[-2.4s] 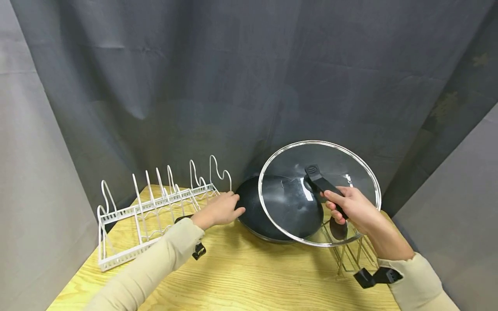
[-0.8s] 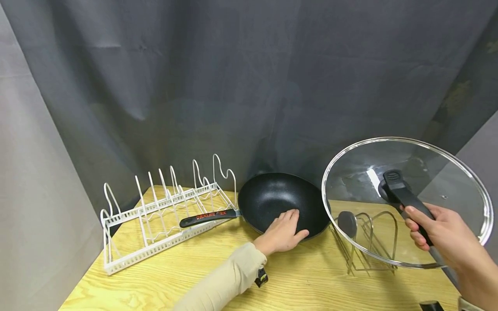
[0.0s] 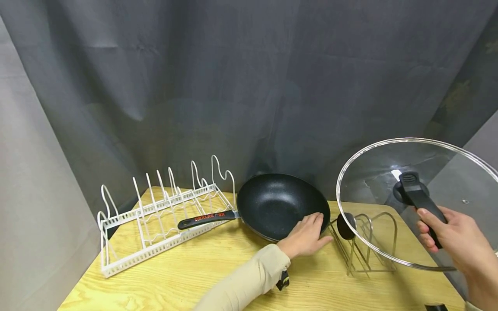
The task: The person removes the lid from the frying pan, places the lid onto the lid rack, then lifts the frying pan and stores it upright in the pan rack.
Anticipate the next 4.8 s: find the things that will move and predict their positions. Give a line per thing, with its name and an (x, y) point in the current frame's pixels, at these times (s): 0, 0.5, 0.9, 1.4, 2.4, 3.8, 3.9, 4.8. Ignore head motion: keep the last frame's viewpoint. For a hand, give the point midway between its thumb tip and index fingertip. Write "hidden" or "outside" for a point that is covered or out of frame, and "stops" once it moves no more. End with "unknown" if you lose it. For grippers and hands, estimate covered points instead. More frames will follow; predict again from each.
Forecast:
glass lid with black handle: (424, 204) (434, 201) (440, 201) (444, 204) (416, 214) (396, 220) (396, 220) (389, 218)
left hand: (332, 223) (349, 220) (358, 221) stops
right hand: (419, 210) (421, 211) (422, 212) (418, 216) (392, 227) (377, 234) (377, 233) (372, 231)

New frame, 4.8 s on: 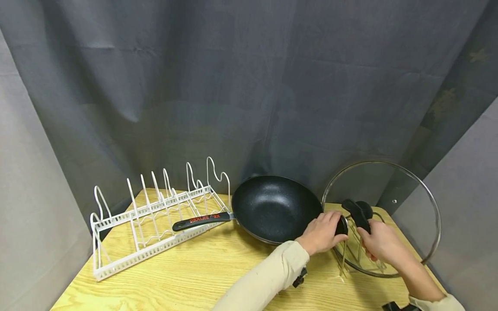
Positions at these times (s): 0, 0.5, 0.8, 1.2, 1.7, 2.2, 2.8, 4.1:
left hand: (349, 223) (350, 223) (350, 223) (351, 223) (351, 222) (342, 221) (303, 222) (227, 217)
right hand: (364, 231) (366, 230) (364, 229) (364, 228) (366, 227) (367, 222) (356, 213) (263, 242)

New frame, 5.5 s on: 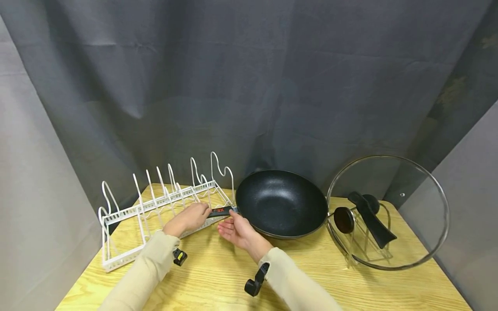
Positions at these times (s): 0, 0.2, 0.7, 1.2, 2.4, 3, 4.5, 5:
left hand: (218, 211) (219, 210) (219, 212) (221, 219) (233, 243) (246, 255) (284, 270) (294, 271)
right hand: (234, 214) (234, 211) (232, 210) (234, 215) (244, 227) (250, 232) (272, 244) (277, 245)

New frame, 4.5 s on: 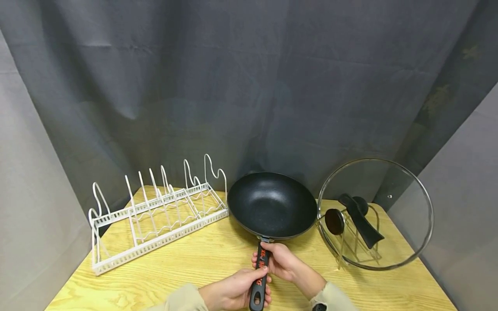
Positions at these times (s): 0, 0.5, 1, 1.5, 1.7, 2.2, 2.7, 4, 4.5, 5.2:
black frying pan: (272, 206) (273, 204) (272, 205) (272, 205) (273, 206) (272, 205) (273, 205) (273, 186) (273, 179) (281, 166)
left hand: (276, 271) (286, 272) (293, 273) (293, 272) (295, 271) (294, 270) (291, 272) (292, 268) (291, 266) (290, 265)
right hand: (264, 245) (270, 246) (275, 247) (273, 247) (274, 246) (277, 245) (275, 246) (273, 235) (272, 231) (274, 226)

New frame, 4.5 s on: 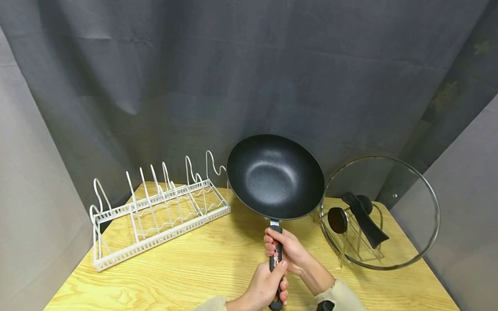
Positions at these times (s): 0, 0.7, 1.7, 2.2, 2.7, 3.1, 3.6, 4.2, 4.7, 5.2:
black frying pan: (275, 177) (285, 164) (285, 157) (283, 154) (283, 145) (271, 138) (254, 141) (240, 142) (227, 143) (218, 145)
left hand: (293, 266) (293, 264) (285, 270) (286, 266) (284, 266) (282, 262) (280, 265) (276, 258) (269, 254) (263, 253)
right hand: (275, 229) (276, 225) (267, 226) (266, 224) (265, 221) (259, 220) (253, 224) (246, 222) (238, 221) (232, 221)

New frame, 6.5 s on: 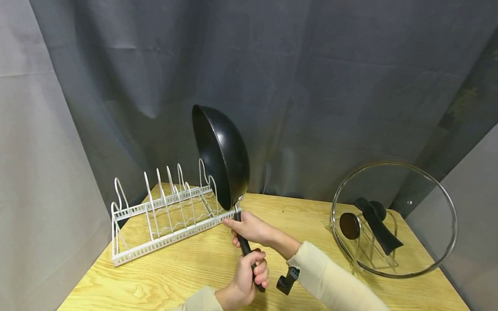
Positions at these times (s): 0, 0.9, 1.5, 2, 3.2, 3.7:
black frying pan: (222, 158) (220, 166) (219, 172) (218, 175) (216, 172) (215, 172)
left hand: (267, 256) (265, 258) (264, 259) (263, 257) (263, 249) (263, 245)

